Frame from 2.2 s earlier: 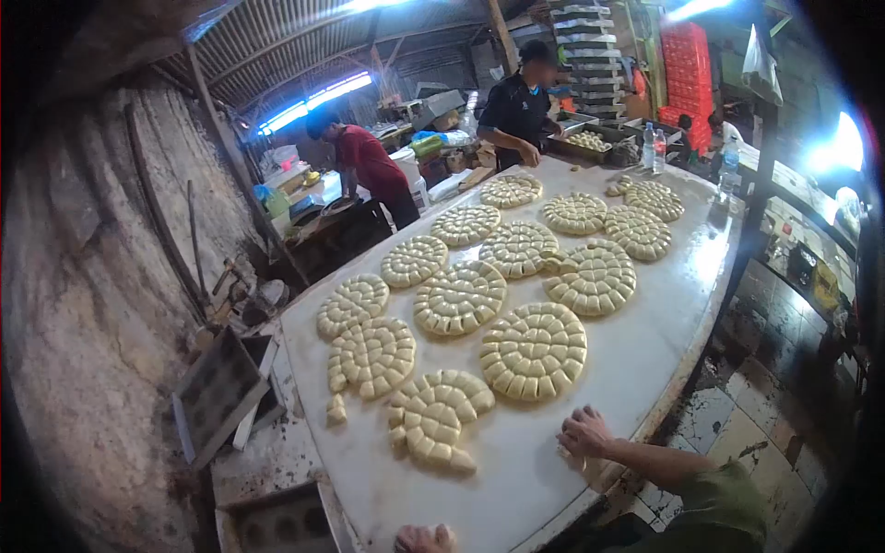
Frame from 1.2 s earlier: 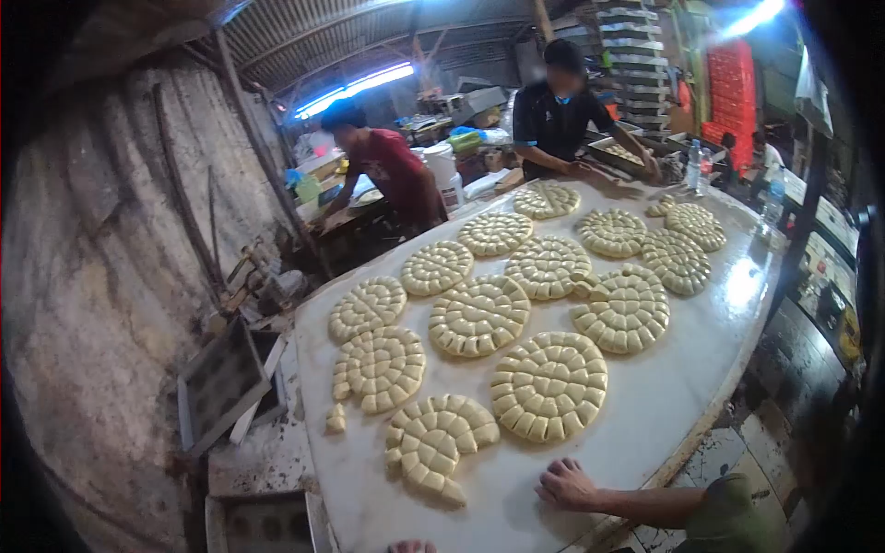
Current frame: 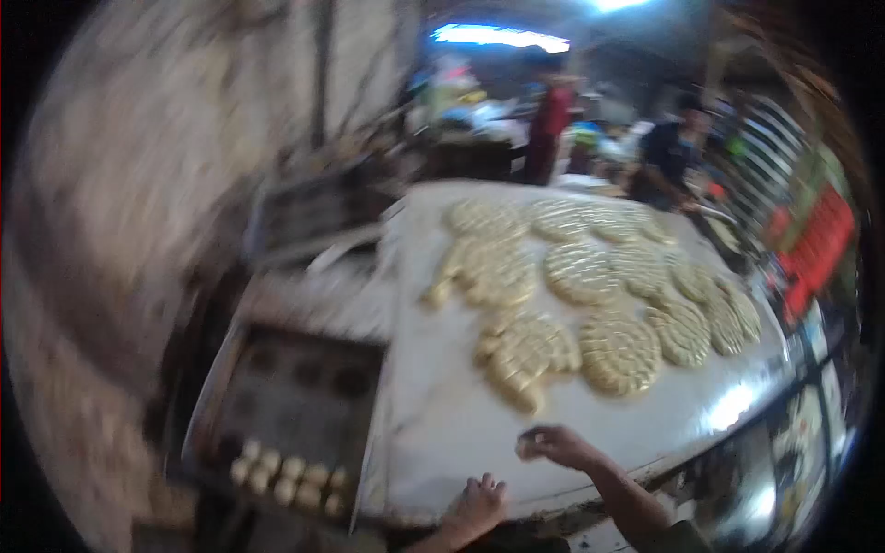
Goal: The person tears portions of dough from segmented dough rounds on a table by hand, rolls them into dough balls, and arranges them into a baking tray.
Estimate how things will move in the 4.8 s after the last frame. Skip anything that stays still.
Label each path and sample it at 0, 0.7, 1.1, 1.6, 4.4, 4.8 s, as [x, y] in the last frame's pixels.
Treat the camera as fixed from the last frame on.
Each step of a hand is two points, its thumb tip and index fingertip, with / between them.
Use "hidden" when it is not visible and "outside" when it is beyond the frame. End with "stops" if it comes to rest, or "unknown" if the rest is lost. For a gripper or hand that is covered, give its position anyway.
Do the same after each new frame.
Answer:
dough ball: [483, 500] [191, 451] [218, 458] hidden hidden hidden
dough ball: [528, 448] [232, 444] stops
left hand: [497, 497]/[493, 491] [204, 448]/[196, 436] [222, 459]/[214, 438] [513, 457]/[508, 458] unknown
right hand: [526, 447]/[523, 438] [223, 442]/[217, 432] [464, 433]/[469, 420] [568, 377]/[568, 380] unknown

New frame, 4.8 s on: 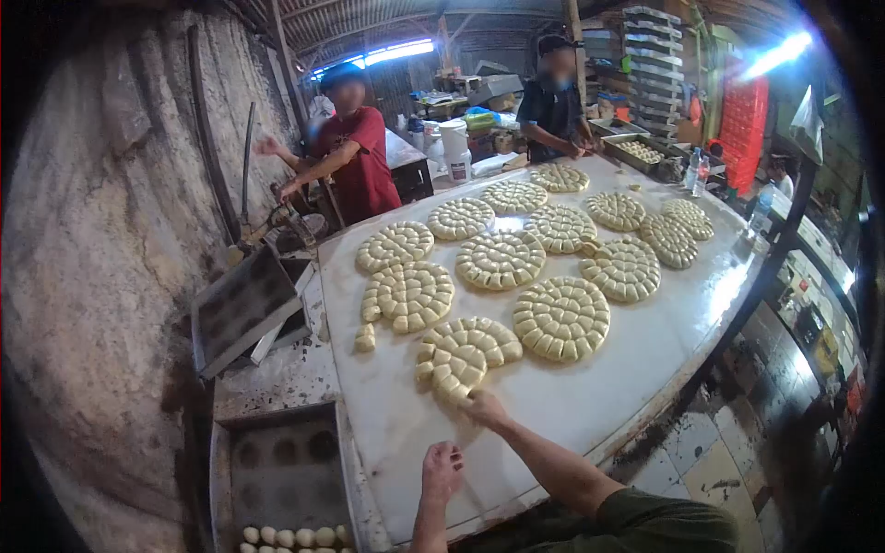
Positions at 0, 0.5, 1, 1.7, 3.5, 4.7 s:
dough ball: hidden [515, 426] [484, 526] [417, 495] hidden [325, 510]
dough ball: [467, 401] [569, 468] [541, 434] [576, 433] hidden [336, 512]
left hand: [450, 442]/[459, 448] [509, 405]/[508, 412] [486, 520]/[482, 522] [436, 481]/[425, 480] unknown
right hand: [464, 400]/[475, 399] [568, 462]/[570, 467] [543, 413]/[535, 418] [548, 437]/[547, 427] unknown

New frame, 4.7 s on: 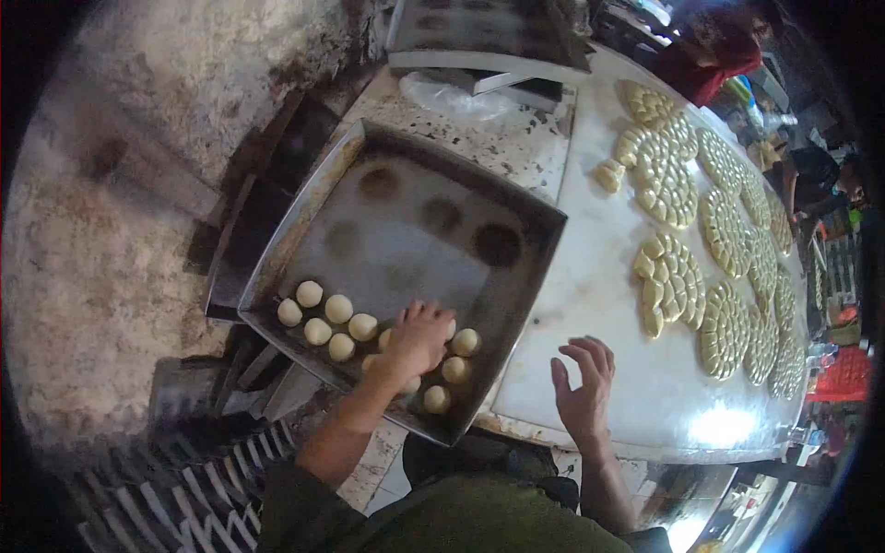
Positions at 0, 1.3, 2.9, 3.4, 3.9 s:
dough ball: [447, 328] [415, 313] stops
dough ball: hidden [612, 396] [633, 353] hidden hidden
dough ball: hidden [681, 324] [690, 391] stops
left hand: [436, 334]/[445, 303] [621, 393]/[605, 385] [646, 355]/[640, 349] unknown
right hand: [561, 360]/[569, 349] [667, 334]/[669, 321] [690, 382]/[688, 379] unknown

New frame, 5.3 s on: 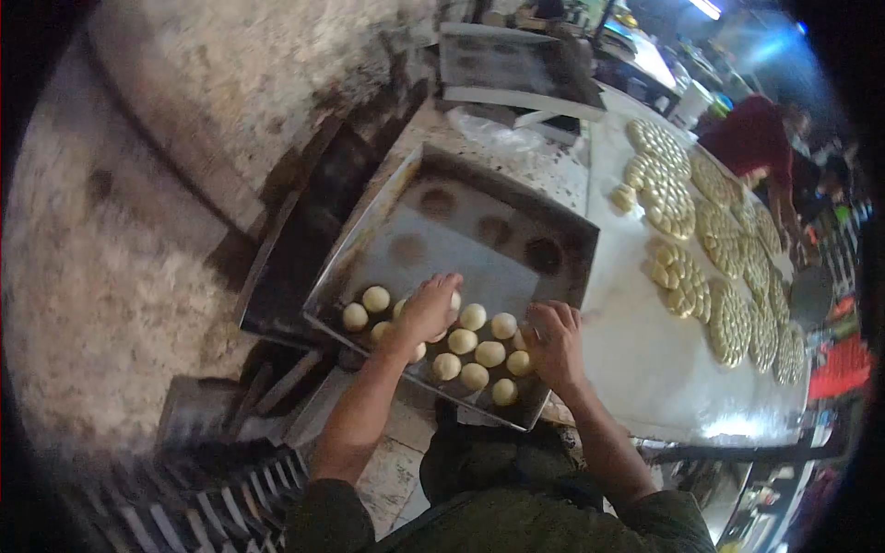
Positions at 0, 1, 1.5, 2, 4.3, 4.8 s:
dough ball: hidden [703, 298] [702, 346] [670, 424] [668, 388] hidden
left hand: [454, 311]/[455, 282] [666, 385]/[673, 365] [663, 395]/[672, 375] [677, 401]/[666, 409] [660, 373]/[654, 367] unknown
right hand: [530, 324]/[540, 305] [718, 292]/[713, 309] [709, 353]/[703, 351] [679, 436]/[669, 426] [675, 371]/[675, 369] unknown

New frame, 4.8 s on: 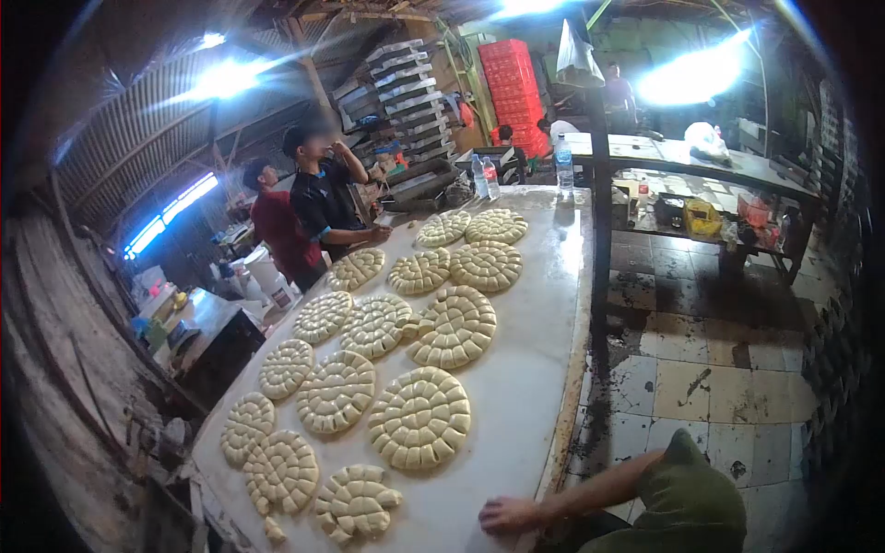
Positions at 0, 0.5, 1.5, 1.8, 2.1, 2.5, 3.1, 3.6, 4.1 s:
dough ball: hidden hidden hidden hidden hidden hidden [340, 520] outside outside

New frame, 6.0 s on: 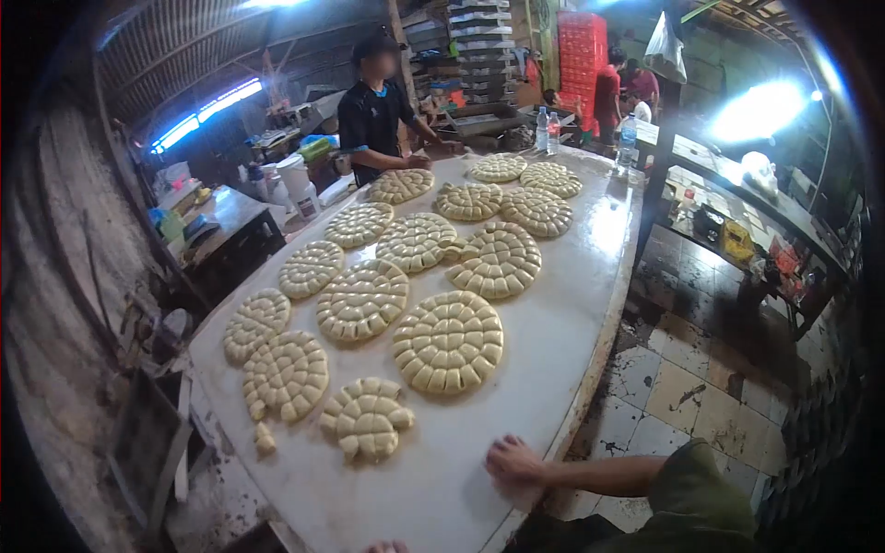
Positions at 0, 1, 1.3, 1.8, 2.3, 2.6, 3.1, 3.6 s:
dough ball: [509, 463] [518, 486] outside outside outside outside hidden hidden
left hand: [393, 537]/[382, 540] outside unknown
right hand: [496, 468]/[495, 460] [506, 499]/[500, 491] outside outside outside [508, 468]/[509, 453] [474, 463]/[469, 447] [476, 463]/[475, 450]

